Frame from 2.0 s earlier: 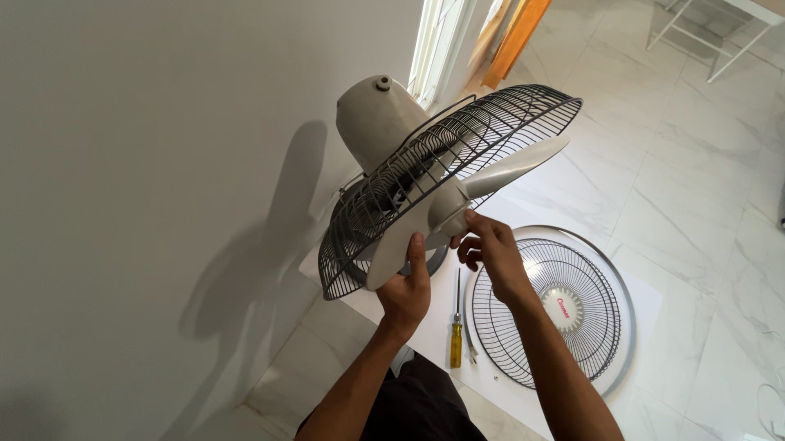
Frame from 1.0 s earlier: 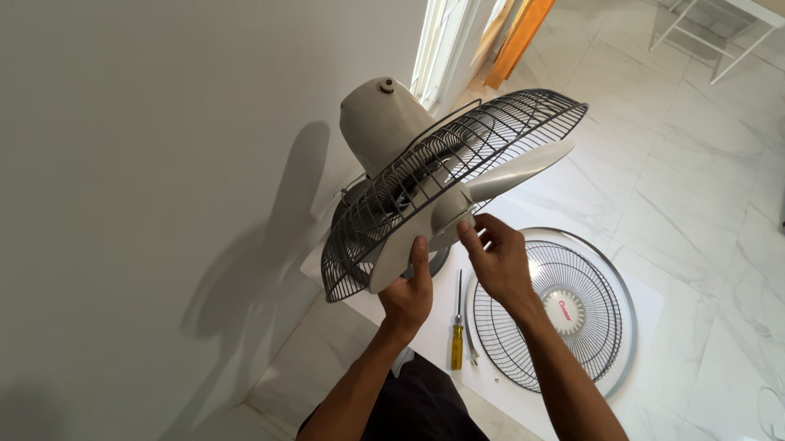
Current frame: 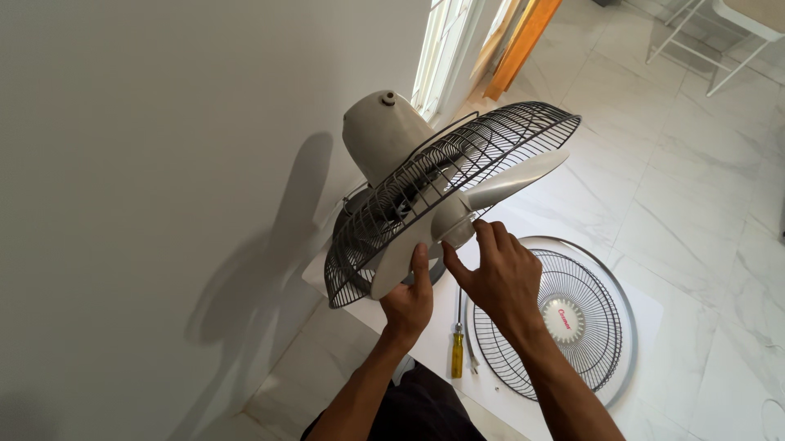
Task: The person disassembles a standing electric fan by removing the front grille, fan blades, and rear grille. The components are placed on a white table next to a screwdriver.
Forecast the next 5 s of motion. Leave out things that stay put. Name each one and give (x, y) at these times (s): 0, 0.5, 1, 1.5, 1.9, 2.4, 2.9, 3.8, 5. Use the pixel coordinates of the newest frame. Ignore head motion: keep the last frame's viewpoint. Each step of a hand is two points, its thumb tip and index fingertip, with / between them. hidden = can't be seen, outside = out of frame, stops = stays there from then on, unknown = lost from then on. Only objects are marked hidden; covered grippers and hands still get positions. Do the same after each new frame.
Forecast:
left hand: (424, 252)/(422, 241) (420, 251)/(420, 242) (410, 269)/(411, 250) (406, 268)/(416, 254) (406, 269)/(413, 254) (412, 271)/(420, 258) stops
right hand: (446, 247)/(477, 228) (469, 222)/(449, 251) (452, 245)/(474, 225) (452, 234)/(469, 228) (483, 219)/(448, 249) (447, 250)/(483, 222) (469, 224)/(456, 248) (450, 245)/(480, 218) (452, 248)/(483, 225)

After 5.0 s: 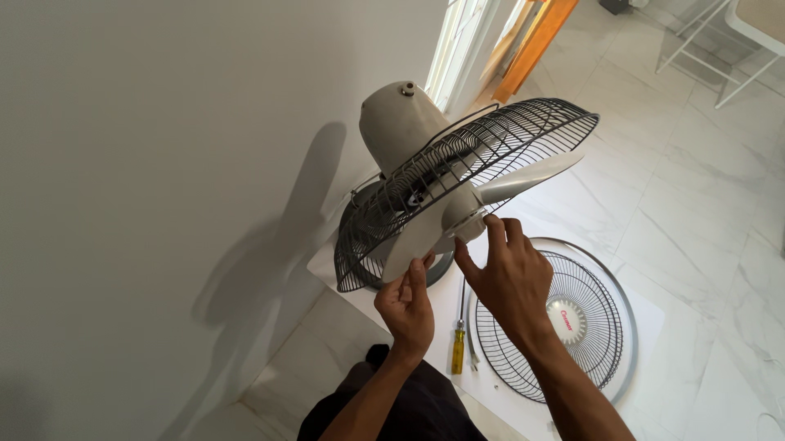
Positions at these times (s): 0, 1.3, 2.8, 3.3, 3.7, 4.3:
white round blade cap: (470, 228) (471, 226) (472, 223) (467, 226) (480, 242) (510, 284)
left hand: (420, 266)/(426, 250) (422, 262)/(429, 248) (420, 259)/(426, 244) (417, 258)/(422, 243) (419, 261)/(421, 247) (524, 310)/(500, 255)
right hand: (457, 243)/(489, 220) (459, 241)/(492, 219) (463, 238)/(482, 226) (487, 221)/(455, 248) (497, 249)/(467, 258) (510, 311)/(495, 272)

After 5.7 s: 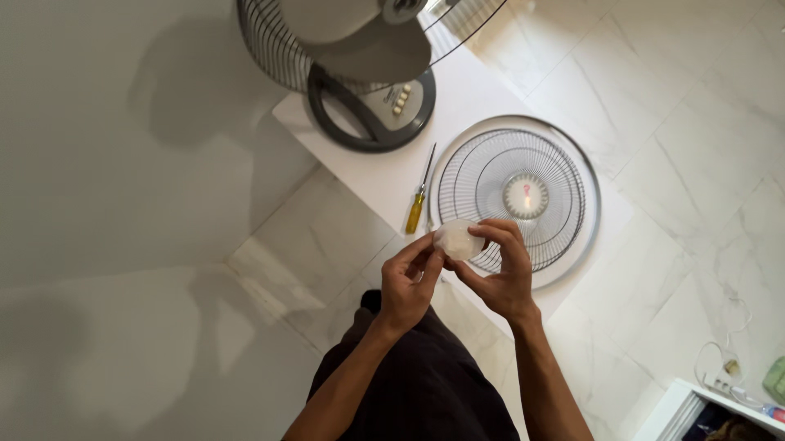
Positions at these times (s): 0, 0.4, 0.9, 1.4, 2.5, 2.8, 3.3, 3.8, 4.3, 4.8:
white round blade cap: (459, 240) (431, 272) (436, 278) (449, 253) (405, 177) (400, 180) (406, 183) stops
grey three-blade fan propeller: (395, 10) (395, 10) (395, 10) (395, 10) (395, 10) (395, 10) (395, 10) (395, 10) (411, 24) (412, 50)
left hand: (440, 256)/(442, 233) (408, 274)/(415, 262) (413, 280)/(423, 271) (440, 266)/(436, 232) (416, 192)/(398, 169) (411, 191)/(393, 169) (410, 179)/(387, 157) (370, 104)/(347, 85) (349, 77)/(334, 61) (341, 95)/(339, 85)
right hand: (453, 264)/(473, 231) (450, 280)/(453, 273) (454, 283)/(460, 280) (464, 256)/(466, 249) (460, 197)/(466, 171) (460, 201)/(462, 170) (458, 192)/(462, 167) (464, 97)/(469, 81) (487, 28)/(504, 9) (489, 28)/(495, 22)

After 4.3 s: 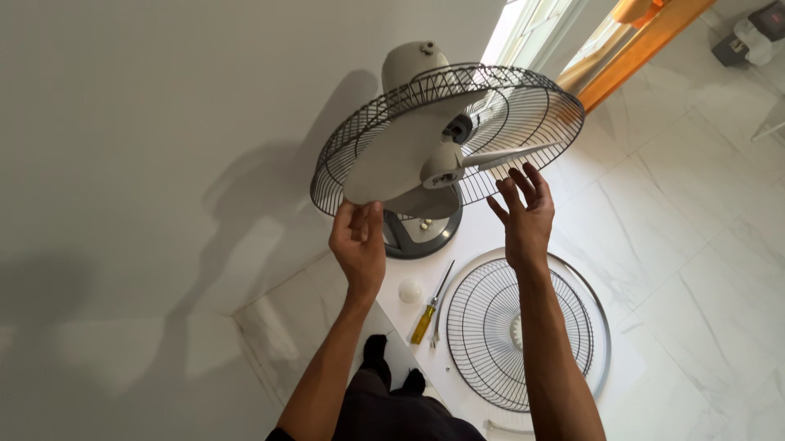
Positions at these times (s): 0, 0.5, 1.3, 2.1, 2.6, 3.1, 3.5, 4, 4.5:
grey three-blade fan propeller: (442, 168) (439, 183) (443, 179) (446, 185) (447, 191) (447, 208) (447, 236) (433, 301) (404, 351)
left hand: (377, 207)/(367, 189) (367, 218)/(367, 208) (358, 216)/(346, 203) (360, 223)/(353, 213) (361, 228)/(353, 218) (363, 247)/(354, 236) (369, 281)/(362, 272) (350, 353)/(347, 341) outside
right hand: (509, 181)/(526, 164) (511, 181)/(517, 174) (478, 206)/(481, 199) (481, 205)/(485, 201) (481, 210)/(485, 207) (483, 228)/(485, 224) (494, 262)/(496, 259) (489, 333)/(489, 327) (499, 394)/(463, 366)

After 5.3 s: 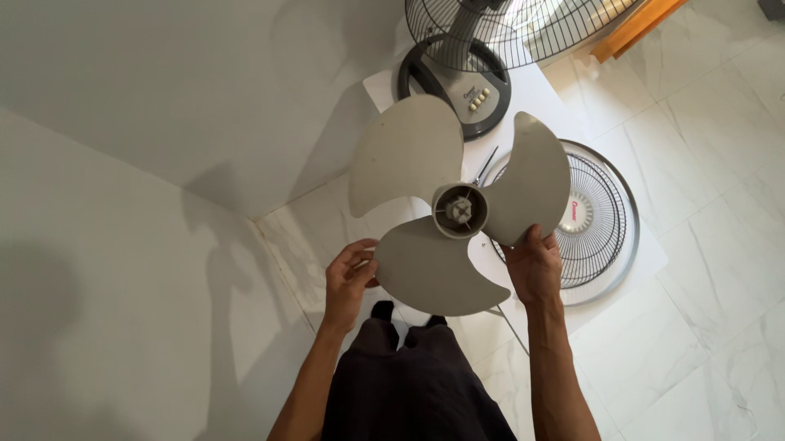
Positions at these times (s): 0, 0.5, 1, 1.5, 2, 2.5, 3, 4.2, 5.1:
grey three-blade fan propeller: (460, 211) (461, 220) (465, 228) (592, 235) (556, 253) (546, 280) (592, 239) (581, 202) (600, 215)
left hand: (372, 259)/(376, 240) (375, 258)/(376, 239) (409, 245)/(414, 236) (498, 284)/(506, 274) (489, 310)/(497, 304) (474, 321)/(483, 317) (517, 268)/(519, 262) (525, 242)/(511, 240) (501, 249)/(479, 243)
right hand: (538, 226)/(530, 213) (534, 230)/(525, 223) (534, 246)/(531, 236) (576, 290)/(582, 291) (588, 318)/(587, 289) (601, 288)/(593, 279) (641, 265)/(637, 260) (627, 222)/(620, 220) (657, 221)/(658, 213)

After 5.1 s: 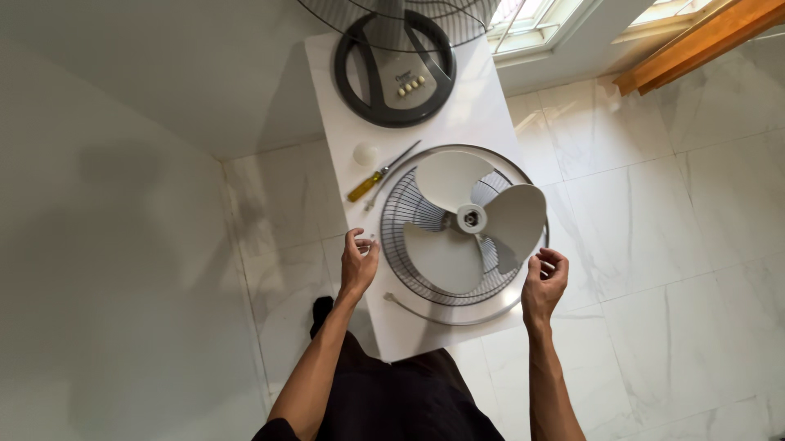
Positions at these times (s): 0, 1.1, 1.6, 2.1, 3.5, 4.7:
left hand: (377, 243)/(362, 231) (293, 129)/(285, 102) (301, 41)/(297, 21) (302, 48)/(301, 38) (279, 20)/(278, 2) (280, 21)/outside
right hand: (534, 258)/(542, 252) (459, 148)/(478, 143) (509, 65)/(535, 55) (507, 62)/(517, 65) outside outside

